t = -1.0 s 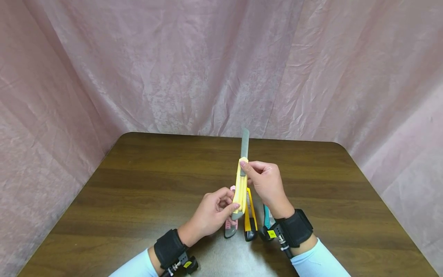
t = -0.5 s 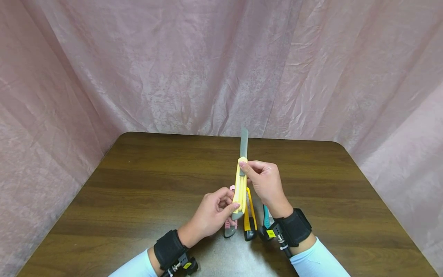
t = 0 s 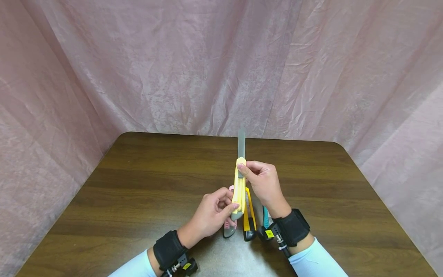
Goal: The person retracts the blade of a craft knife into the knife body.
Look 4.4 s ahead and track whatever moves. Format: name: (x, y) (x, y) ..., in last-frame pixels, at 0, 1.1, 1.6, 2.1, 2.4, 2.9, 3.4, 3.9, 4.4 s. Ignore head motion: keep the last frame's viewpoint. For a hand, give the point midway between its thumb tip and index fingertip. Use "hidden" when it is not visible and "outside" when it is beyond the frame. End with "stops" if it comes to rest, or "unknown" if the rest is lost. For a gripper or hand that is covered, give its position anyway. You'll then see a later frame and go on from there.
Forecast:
right hand: (237, 165) (235, 169) (235, 169) (234, 171) (233, 170) (235, 172) stops

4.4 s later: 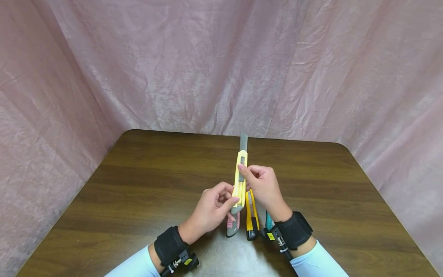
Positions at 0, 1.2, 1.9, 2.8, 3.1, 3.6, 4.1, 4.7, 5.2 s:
right hand: (238, 172) (237, 174) (235, 175) (235, 176) (234, 177) (234, 177) (233, 177) (233, 179) (233, 181)

